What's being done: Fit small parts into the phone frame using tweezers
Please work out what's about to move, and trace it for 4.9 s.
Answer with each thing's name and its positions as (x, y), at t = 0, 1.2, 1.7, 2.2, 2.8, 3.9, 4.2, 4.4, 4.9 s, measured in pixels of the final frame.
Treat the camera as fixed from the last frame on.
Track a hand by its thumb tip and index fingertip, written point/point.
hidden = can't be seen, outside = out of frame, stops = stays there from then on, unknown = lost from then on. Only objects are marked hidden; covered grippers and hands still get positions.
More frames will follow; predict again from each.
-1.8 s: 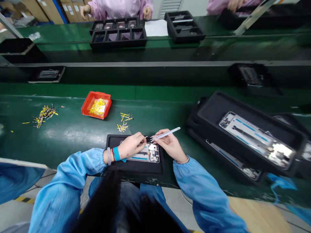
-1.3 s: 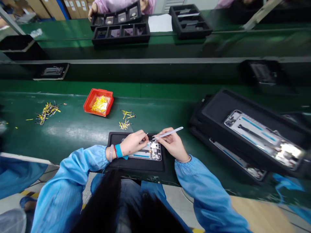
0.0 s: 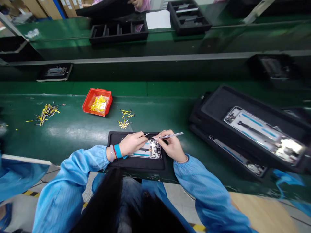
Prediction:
silver tweezers: (168, 136) (167, 133) (163, 134) (161, 135) stops
left hand: (146, 141)/(146, 143) (143, 141)/(144, 141) (142, 140)/(143, 141) (143, 140)/(141, 140) (138, 143)/(140, 142) (137, 146)/(140, 143) (139, 144)/(140, 143) stops
right hand: (156, 138)/(159, 138) (154, 136)/(160, 131) (153, 137)/(158, 133) (150, 138)/(153, 136) (150, 138)/(149, 139) stops

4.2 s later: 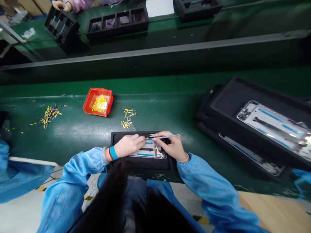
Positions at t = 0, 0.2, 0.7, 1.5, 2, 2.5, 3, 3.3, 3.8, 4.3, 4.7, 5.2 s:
silver tweezers: (165, 137) (165, 136) (165, 137) (166, 136) (174, 136) (168, 139) (163, 140) (161, 143) (183, 132) (184, 131) (191, 142) (170, 157)
right hand: (154, 138)/(153, 138) (154, 138)/(153, 138) (154, 138)/(153, 138) (155, 138)/(155, 137) (160, 136)/(162, 136) (156, 139)/(156, 141) (154, 141)/(150, 140) (152, 143)/(151, 142) (171, 132)/(178, 127) (170, 130)/(178, 125) (192, 143)/(184, 141) (164, 154)/(170, 159)

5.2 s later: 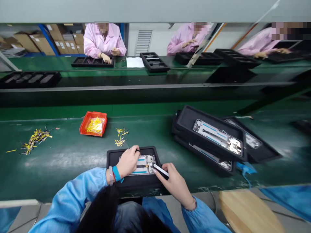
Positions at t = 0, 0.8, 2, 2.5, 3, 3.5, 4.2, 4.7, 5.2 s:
silver tweezers: (161, 170) (168, 169) (162, 167) (170, 159) (144, 116) (191, 131) (154, 191) (130, 143) (131, 141)
black tray with phone frame: (135, 168) (134, 170) (130, 167) (129, 159) (127, 108) (124, 102) stops
black tray with phone frame: (213, 133) (213, 133) (213, 133) (213, 133) (213, 133) (213, 133) (157, 166) (113, 171) (113, 171)
left hand: (135, 156)/(138, 157) (134, 152)/(137, 155) (130, 149)/(133, 151) (137, 150)/(134, 138) (131, 146)/(129, 139) (123, 143)/(124, 140) (109, 129)/(111, 130) (107, 127)/(108, 129) (109, 175)/(114, 171)
right hand: (156, 168)/(161, 172) (156, 170)/(162, 169) (151, 169)/(154, 166) (158, 155)/(159, 154) (135, 107)/(136, 114) (182, 132)/(188, 124) (155, 177)/(151, 179) (129, 145)/(127, 143) (131, 141)/(130, 142)

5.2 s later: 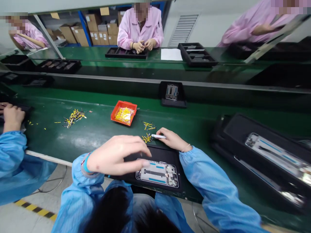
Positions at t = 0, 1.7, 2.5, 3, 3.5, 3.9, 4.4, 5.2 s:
silver tweezers: (158, 137) (160, 120) (134, 118) (133, 116) (137, 113) (138, 109) (134, 105) (138, 107)
small part with yellow strip: hidden (150, 124) (128, 111) hidden hidden hidden (126, 110) (127, 110)
left hand: (151, 162)/(152, 160) (147, 126)/(148, 126) (127, 117)/(128, 117) (121, 114)/(123, 115) (128, 117)/(128, 119) (124, 116)/(126, 117) (122, 115)/(123, 115) (121, 114)/(124, 112)
right hand: (157, 137)/(156, 138) (153, 122)/(155, 122) (134, 115)/(132, 115) (133, 115)/(129, 113) (133, 114)/(134, 115) (134, 112)/(132, 114) (128, 109)/(128, 112) (131, 111)/(132, 112)

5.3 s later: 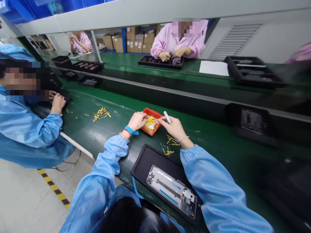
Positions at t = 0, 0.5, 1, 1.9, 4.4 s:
silver tweezers: (167, 118) (170, 122) (223, 173) (215, 195) (188, 183)
left hand: (144, 120)/(147, 121) (156, 124)/(156, 125) (172, 185)/(173, 187) (172, 181)/(176, 183) unknown
right hand: (158, 120)/(158, 122) (159, 123)/(159, 125) (219, 161)/(210, 174) (202, 192)/(208, 192) (177, 177)/(176, 178)

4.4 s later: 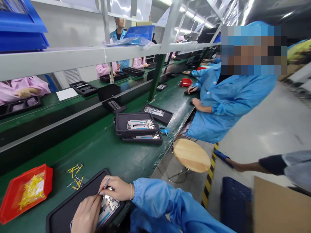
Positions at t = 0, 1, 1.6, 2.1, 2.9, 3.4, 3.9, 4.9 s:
silver tweezers: (105, 186) (111, 180) (115, 176) (109, 176) (111, 177) (108, 183) stops
right hand: (97, 195)/(98, 196) (104, 190)/(104, 188) (107, 183)/(109, 182) (102, 188)/(105, 180) (103, 190)/(107, 183) (100, 194)/(104, 189) stops

